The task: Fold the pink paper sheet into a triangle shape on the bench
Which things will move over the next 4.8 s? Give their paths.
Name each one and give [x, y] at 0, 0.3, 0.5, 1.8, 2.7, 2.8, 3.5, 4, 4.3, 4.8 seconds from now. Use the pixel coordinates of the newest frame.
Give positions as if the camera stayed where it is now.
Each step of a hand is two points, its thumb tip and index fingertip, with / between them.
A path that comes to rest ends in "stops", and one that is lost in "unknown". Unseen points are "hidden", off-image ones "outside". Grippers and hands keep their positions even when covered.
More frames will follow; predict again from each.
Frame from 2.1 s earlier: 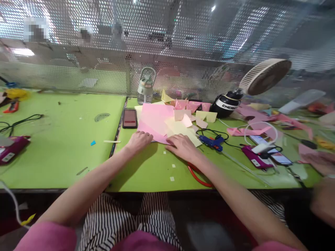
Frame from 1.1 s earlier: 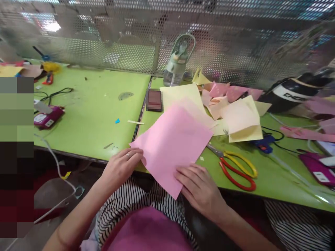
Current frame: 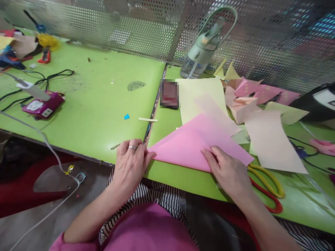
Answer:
pink paper sheet: [197, 144] [195, 147] [195, 146] [195, 145] [207, 145] [206, 144] [203, 145] [193, 149] [197, 149] [196, 147]
left hand: [154, 153]/[145, 153] [152, 157]/[144, 158] [151, 156]/[143, 158] [197, 200]/[185, 160] [189, 201]/[184, 159] [189, 198]/[185, 160] [189, 201]/[185, 162] [181, 205]/[179, 164] [182, 203]/[180, 165] [176, 196]/[176, 164]
right hand: [204, 151]/[214, 163] [201, 151]/[216, 164] [202, 150]/[213, 162] [197, 145]/[208, 154] [204, 145]/[215, 153] [204, 144]/[214, 152] [206, 145]/[213, 155] [220, 152]/[219, 147] [235, 140]/[235, 143] [171, 213]/[170, 162]

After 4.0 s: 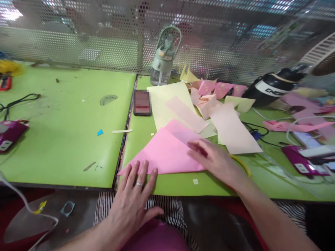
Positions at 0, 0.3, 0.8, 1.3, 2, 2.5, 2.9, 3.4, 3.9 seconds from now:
pink paper sheet: [167, 150] [171, 149] [170, 147] [173, 148] [175, 147] [171, 152] [170, 150] [170, 154] [179, 178]
left hand: [164, 208]/[156, 167] [165, 206]/[157, 168] [161, 200]/[154, 168] [153, 212]/[143, 172] [175, 214]/[164, 169] [171, 210]/[160, 172] [168, 209]/[161, 173] [137, 202]/[128, 174] [154, 189]/[165, 180]
right hand: [189, 148]/[190, 143] [201, 134]/[202, 136] [152, 220]/[147, 168] [184, 196]/[184, 154] [196, 201]/[200, 162] [208, 186]/[210, 157] [193, 197]/[201, 163] [195, 193]/[200, 163] [208, 212]/[204, 209]

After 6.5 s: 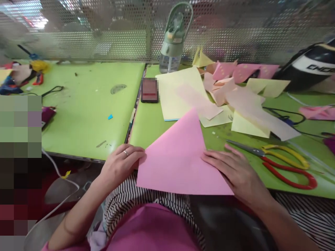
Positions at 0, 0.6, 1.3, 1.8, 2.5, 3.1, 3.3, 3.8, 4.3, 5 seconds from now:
pink paper sheet: [179, 160] [180, 141] [179, 138] [179, 137] [180, 135] [178, 137] stops
left hand: [141, 156]/[146, 154] [144, 155]/[144, 153] [146, 150]/[139, 153] [193, 199]/[190, 161] [193, 197]/[183, 155] [173, 191]/[161, 152] [172, 191]/[160, 154] [144, 160]/[132, 137] [142, 149]/[137, 131] [182, 190]/[171, 152]
right hand: [216, 167]/[200, 155] [210, 160]/[202, 157] [202, 151]/[210, 157] [202, 151]/[209, 155] [182, 171]/[179, 150] [178, 175]/[178, 152] [177, 174]/[177, 152] [176, 174]/[176, 151] [176, 171]/[176, 151] [176, 171]/[175, 153]

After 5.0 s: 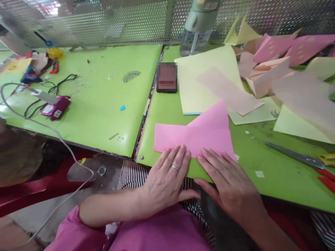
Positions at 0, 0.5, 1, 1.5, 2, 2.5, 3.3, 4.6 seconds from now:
pink paper sheet: [198, 136] [197, 139] [199, 138] [198, 142] [205, 158] [192, 174] [194, 175] [201, 150]
left hand: [201, 196]/[190, 152] [181, 192]/[172, 148] [175, 190]/[171, 152] [164, 141]/[158, 111] [158, 156]/[165, 154] [153, 184]/[159, 190] [145, 170]/[160, 166] [153, 154]/[164, 148]
right hand: [195, 174]/[196, 154] [191, 178]/[196, 157] [217, 196]/[227, 166] [217, 139]/[227, 121] [253, 199]/[250, 207] [234, 218]/[217, 218] [239, 199]/[231, 182] [234, 186]/[212, 173]

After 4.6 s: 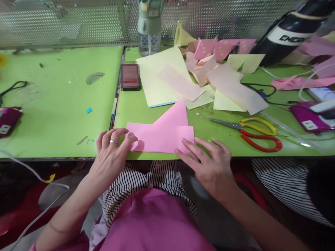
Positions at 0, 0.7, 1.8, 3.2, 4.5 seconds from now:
pink paper sheet: [165, 133] [166, 130] [164, 130] [163, 159] [155, 130]
left hand: [126, 146]/[135, 139] [193, 190]/[178, 147] [137, 139]/[122, 109] [150, 143]/[146, 126] [171, 158]/[169, 144]
right hand: [192, 155]/[176, 149] [196, 161]/[183, 151] [177, 134]/[180, 122] [188, 188]/[184, 190] [247, 136]/[247, 126]

